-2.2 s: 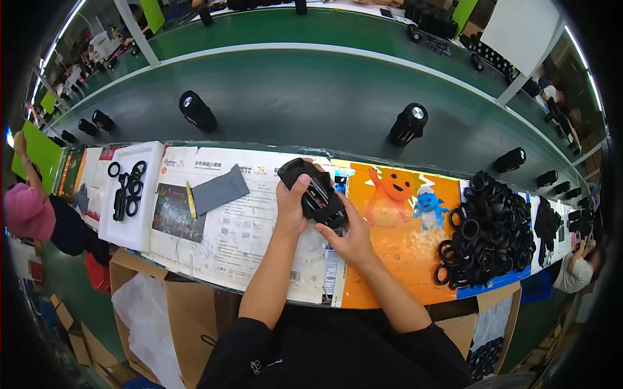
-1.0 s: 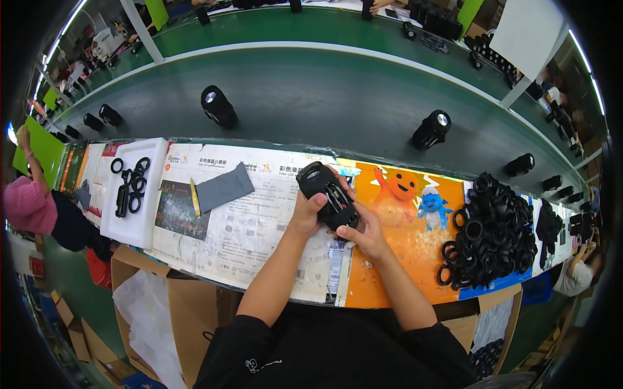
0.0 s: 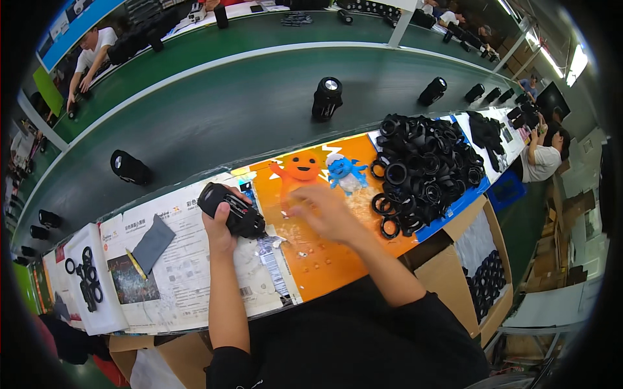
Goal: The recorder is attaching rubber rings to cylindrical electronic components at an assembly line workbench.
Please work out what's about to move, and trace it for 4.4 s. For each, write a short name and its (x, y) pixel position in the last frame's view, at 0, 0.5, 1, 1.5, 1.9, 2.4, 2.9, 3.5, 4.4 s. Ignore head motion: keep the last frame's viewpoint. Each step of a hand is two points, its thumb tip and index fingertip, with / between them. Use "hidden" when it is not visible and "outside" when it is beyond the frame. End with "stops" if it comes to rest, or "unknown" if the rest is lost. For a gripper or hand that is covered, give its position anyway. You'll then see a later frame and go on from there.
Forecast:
black cylindrical speaker: (232, 210) (234, 210) (241, 209) (254, 206) (265, 205) (267, 207) (268, 206) (280, 200) (255, 192)
black rubber ring: hidden (393, 163) (302, 196) (298, 192) (252, 181) (245, 191) (247, 190) (238, 184) (229, 177)
left hand: (223, 203)/(227, 189) (228, 201)/(228, 185) (221, 197)/(230, 179) (246, 200)/(239, 185) (266, 209)/(252, 186) (271, 212)/(255, 188) (265, 209)/(254, 183) (288, 215)/(266, 186) (231, 193)/(233, 171)
right hand: (297, 211)/(295, 195) (392, 163)/(395, 155) (312, 194)/(317, 183) (307, 204)/(304, 196) (259, 177)/(257, 177) (257, 196)/(258, 191) (266, 202)/(240, 198) (237, 174)/(242, 179) (265, 183)/(247, 193)

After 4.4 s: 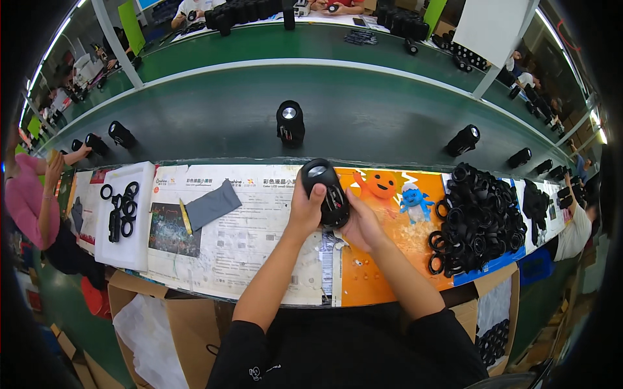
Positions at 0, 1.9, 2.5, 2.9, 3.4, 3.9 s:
black cylindrical speaker: (325, 193) (407, 128) stops
black cylindrical speaker: (290, 124) (304, 195) (320, 206) (341, 203) (342, 191) (346, 198)
left hand: (321, 184)/(323, 166) (318, 172)/(320, 166) (314, 177)/(324, 165) (321, 186)/(323, 171) (323, 181)/(323, 167) (315, 171)/(322, 163)
right hand: (348, 187)/(327, 190) (328, 217)/(346, 186) (332, 216)/(342, 187) (328, 218)/(339, 189) (328, 216)/(338, 188) (326, 212)/(336, 179)

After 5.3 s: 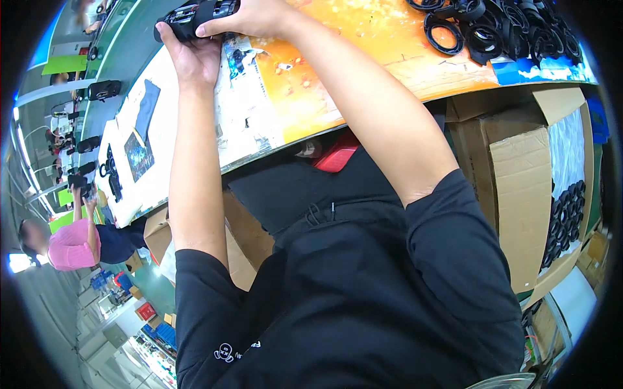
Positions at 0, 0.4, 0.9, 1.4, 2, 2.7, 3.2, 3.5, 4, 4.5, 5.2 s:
black cylindrical speaker: (198, 19) (197, 20) (201, 22) (202, 24) (203, 18) (201, 23) (206, 23) (208, 27) (214, 19) (222, 17) (243, 15)
left hand: (155, 28)/(192, 7) (154, 29)/(190, 6) (158, 32)/(196, 10) (160, 35)/(191, 14) (168, 16)/outside (170, 22)/outside (179, 19)/(201, 1) (198, 17)/(214, 2) (183, 9)/outside outside (251, 8)/outside
right hand: (200, 32)/(215, 2) (201, 35)/(215, 1) (204, 41)/(221, 4) (205, 41)/(219, 7) (216, 49)/(227, 4) (223, 54)/(234, 21) (219, 56)/(234, 17) outside outside outside outside

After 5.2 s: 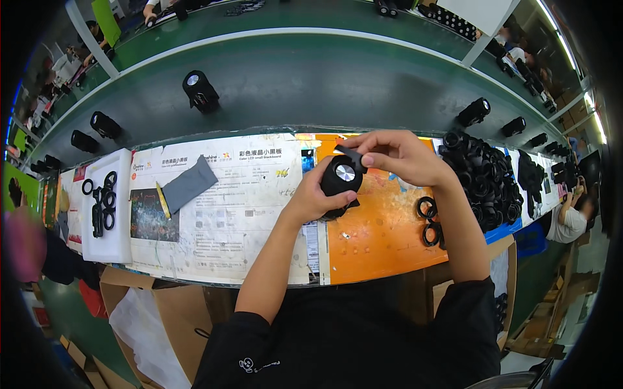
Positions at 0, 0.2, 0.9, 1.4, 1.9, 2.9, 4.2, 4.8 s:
left hand: (356, 194)/(345, 163) (360, 197)/(348, 163) (354, 191)/(346, 160) (360, 186)/(347, 158) (367, 198)/(351, 161) (294, 146)/(328, 147) stops
right hand: (364, 160)/(359, 157) (364, 170)/(362, 166) (360, 180)/(351, 166) (360, 180)/(340, 169) (328, 157)/(330, 165) unknown

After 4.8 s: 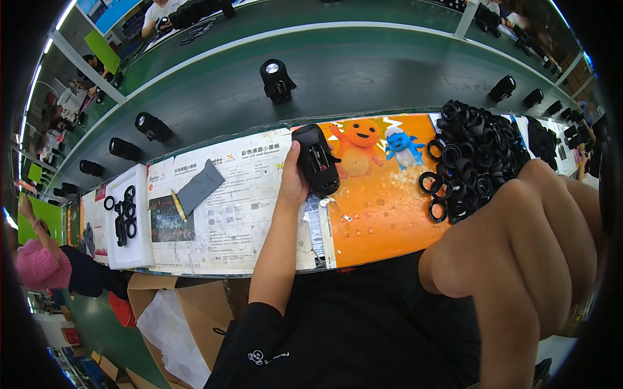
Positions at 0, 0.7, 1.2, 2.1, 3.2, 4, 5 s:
black cylindrical speaker: (316, 160) (321, 158) (325, 139) (427, 70) stops
black cylindrical speaker: (277, 81) (277, 81) (277, 81) (302, 83) (299, 154) (309, 155) (323, 160)
left hand: (291, 140)/(319, 135) (298, 142)/(317, 135) (297, 143)/(328, 118) (310, 80)/(292, 80) (291, 145)/(289, 130) (316, 161)/(314, 133) (313, 156)/(311, 136)
right hand: (587, 247)/(556, 270) (497, 279)/(467, 286) (371, 142)/(354, 133) (381, 97)/(384, 68) (317, 194)/(335, 155) (321, 197)/(338, 161) (329, 194)/(333, 167)

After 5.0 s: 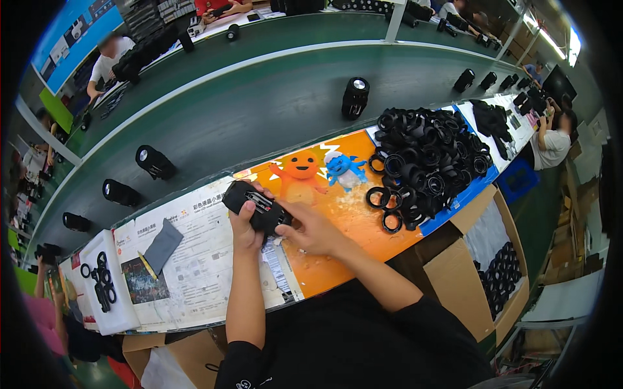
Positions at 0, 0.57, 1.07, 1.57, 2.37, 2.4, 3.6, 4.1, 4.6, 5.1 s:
black cylindrical speaker: (257, 209) (259, 207) (261, 213) (280, 212) (283, 213) (283, 213) (294, 214) (268, 211) (284, 133) (293, 114)
black cylindrical speaker: (156, 162) (156, 162) (156, 162) (156, 162) (156, 162) (156, 162) (156, 162) (156, 162) (156, 162) (200, 131)
black rubber ring: (377, 197) (369, 195) (318, 196) (276, 192) (274, 194) (274, 193) hidden hidden hidden hidden
left hand: (253, 202)/(249, 182) (262, 196)/(262, 183) (264, 203)/(263, 183) (300, 216)/(288, 191) (297, 215)/(285, 186) (297, 216)/(285, 186) (314, 226)/(295, 189) (233, 195)/(269, 185) (238, 155)/(223, 146) (233, 125)/(209, 124)
right hand: (278, 233)/(277, 205) (375, 188)/(381, 182) (324, 213)/(322, 198) (289, 186)/(289, 186) (296, 202)/(270, 199) (297, 202)/(268, 199) (268, 192)/(278, 198) (292, 174)/(278, 183) (286, 126)/(294, 105) (295, 121)/(297, 94)

